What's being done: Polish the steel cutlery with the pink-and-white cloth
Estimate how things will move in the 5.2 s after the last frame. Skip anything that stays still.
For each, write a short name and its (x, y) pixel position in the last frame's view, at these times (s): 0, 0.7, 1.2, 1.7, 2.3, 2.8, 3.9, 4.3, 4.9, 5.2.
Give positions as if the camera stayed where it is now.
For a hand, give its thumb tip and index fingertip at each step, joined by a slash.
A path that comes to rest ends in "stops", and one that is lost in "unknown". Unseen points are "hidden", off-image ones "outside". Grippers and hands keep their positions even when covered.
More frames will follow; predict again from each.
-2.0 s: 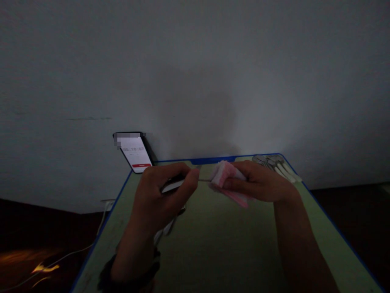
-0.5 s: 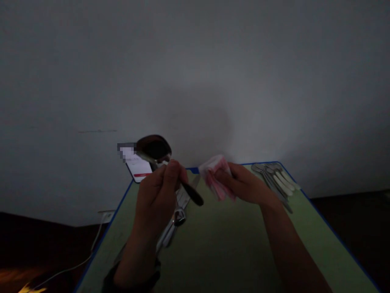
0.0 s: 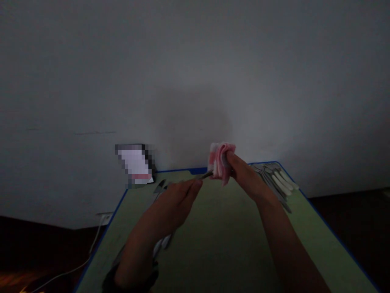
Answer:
pink-and-white cloth: (221, 161) (226, 160) (228, 193) (234, 153) (222, 157) (229, 158) (227, 155) (234, 161) (231, 163) (235, 156)
steel spoon: (205, 176) (205, 177) (206, 201) (211, 176) (210, 174) (207, 177) (213, 179) (214, 186) (209, 178) (210, 166)
left hand: (204, 185)/(200, 204) (200, 191)/(201, 203) (200, 204)/(192, 225) (207, 184)/(203, 206) (213, 178)/(208, 195) (203, 186)/(192, 208) (209, 197)/(200, 216) (203, 208)/(193, 227) (194, 193)/(194, 204) (189, 181)/(194, 182)
right hand: (228, 154)/(214, 159) (223, 161)/(219, 159) (227, 192)/(223, 199) (238, 149)/(229, 146) (224, 151)/(218, 147) (227, 157)/(221, 153) (232, 148)/(220, 146) (231, 161)/(226, 151) (231, 164)/(222, 156) (235, 158)/(233, 143)

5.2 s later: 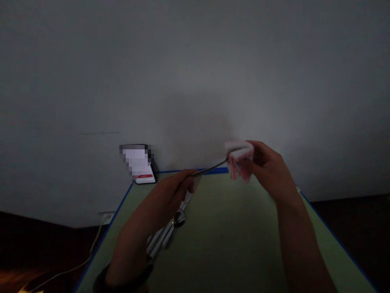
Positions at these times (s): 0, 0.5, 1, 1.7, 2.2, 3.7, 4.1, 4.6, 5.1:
pink-and-white cloth: (239, 158) (238, 154) (236, 153) (222, 162) (209, 193) (215, 201) (226, 193) (216, 199) (224, 196)
steel spoon: (213, 168) (214, 174) (224, 181) (222, 170) (209, 194) (209, 197) (206, 190) (208, 195) (207, 193)
left hand: (193, 182)/(197, 183) (198, 189)/(202, 193) (219, 202)/(218, 210) (202, 192)/(202, 200) (204, 184)/(202, 200) (205, 186)/(202, 202) (188, 176)/(185, 194) (208, 180)/(205, 187) (195, 176)/(193, 184)
right hand: (240, 160)/(237, 145) (239, 152)/(234, 145) (244, 149)/(231, 148) (223, 157)/(216, 157) (206, 195)/(207, 200) (214, 203)/(213, 206) (225, 195)/(222, 199) (215, 202)/(215, 203) (221, 198)/(222, 201)

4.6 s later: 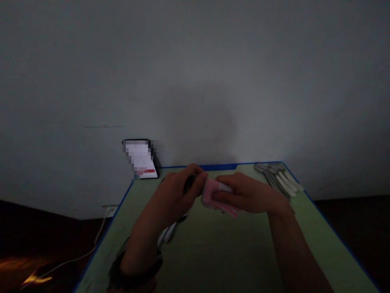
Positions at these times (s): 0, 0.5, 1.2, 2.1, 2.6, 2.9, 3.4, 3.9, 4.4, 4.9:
pink-and-white cloth: (216, 195) (223, 192) (221, 195) (216, 195) (230, 187) (226, 187) (221, 209) stops
steel spoon: (207, 191) (207, 189) (207, 190) (208, 191) (202, 181) (196, 174) (228, 190) (258, 182) (256, 176) (253, 176)
left hand: (207, 177)/(204, 183) (194, 172)/(192, 180) (200, 174)/(197, 181) (204, 175)/(202, 183) (178, 164)/(179, 170) (175, 161)/(177, 167) (227, 184)/(228, 183) unknown
right hand: (214, 199)/(214, 199) (220, 195)/(221, 197) (218, 198)/(220, 199) (214, 197)/(215, 198) (227, 186)/(226, 191) (222, 187)/(224, 188) (239, 197)/(229, 200) (264, 194)/(258, 183) (261, 194)/(255, 181) (250, 192)/(246, 180)

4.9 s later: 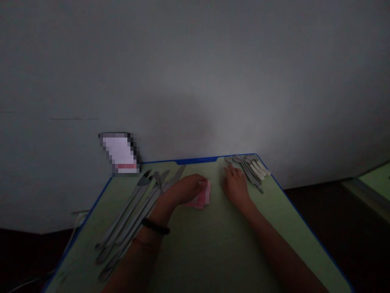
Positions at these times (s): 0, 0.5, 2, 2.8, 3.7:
pink-and-white cloth: (201, 195) (188, 187) (212, 173) (207, 177) (204, 186)
round-bowled steel spoon: (160, 186) (160, 186) (190, 206) (187, 191) (191, 196)
left hand: (203, 185)/(206, 184) (157, 185)/(150, 192) (189, 209)/(200, 202) (184, 196)/(187, 198) (191, 201)/(193, 211)
right hand: (227, 179)/(224, 169) (190, 190)/(195, 177) (214, 179)/(209, 174) (213, 179)/(210, 174) (207, 183)/(197, 177)

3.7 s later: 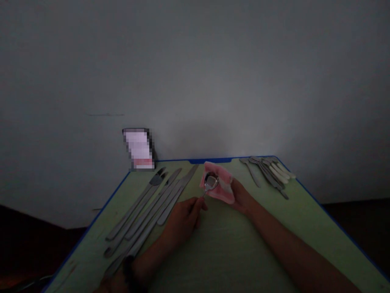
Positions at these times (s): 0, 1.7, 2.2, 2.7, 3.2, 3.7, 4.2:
left hand: (204, 199)/(206, 211) (205, 206)/(211, 212) (207, 207)/(212, 213) (207, 206)/(212, 216) (207, 206)/(213, 214) (205, 204)/(212, 207) (207, 210)/(212, 216)

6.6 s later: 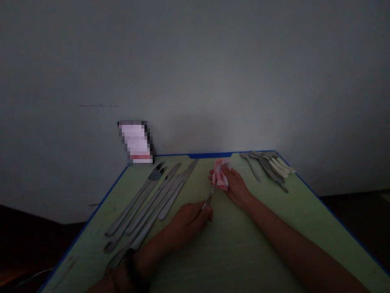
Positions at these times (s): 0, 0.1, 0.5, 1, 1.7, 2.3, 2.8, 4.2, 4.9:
pink-and-white cloth: (221, 175) (221, 175) (221, 174) (218, 176) (224, 174) (221, 179) (229, 175) (224, 177) (222, 174)
round-bowled steel spoon: (211, 195) (211, 195) (210, 196) (210, 193) (212, 193) (209, 190) (214, 193) (210, 184) (211, 186)
left hand: (210, 207)/(207, 224) (210, 207)/(207, 224) (210, 206)/(209, 222) (211, 208)/(209, 222) (211, 213)/(205, 225) (212, 210)/(207, 224) (212, 211)/(208, 226) (206, 197)/(202, 220) (209, 200)/(204, 222)
right hand: (223, 166)/(216, 168) (223, 165)/(217, 169) (226, 163)/(216, 167) (219, 168)/(212, 173) (231, 162)/(218, 163) (224, 164)/(209, 169) (235, 161)/(223, 161) (230, 163)/(220, 162) (230, 161)/(220, 161)

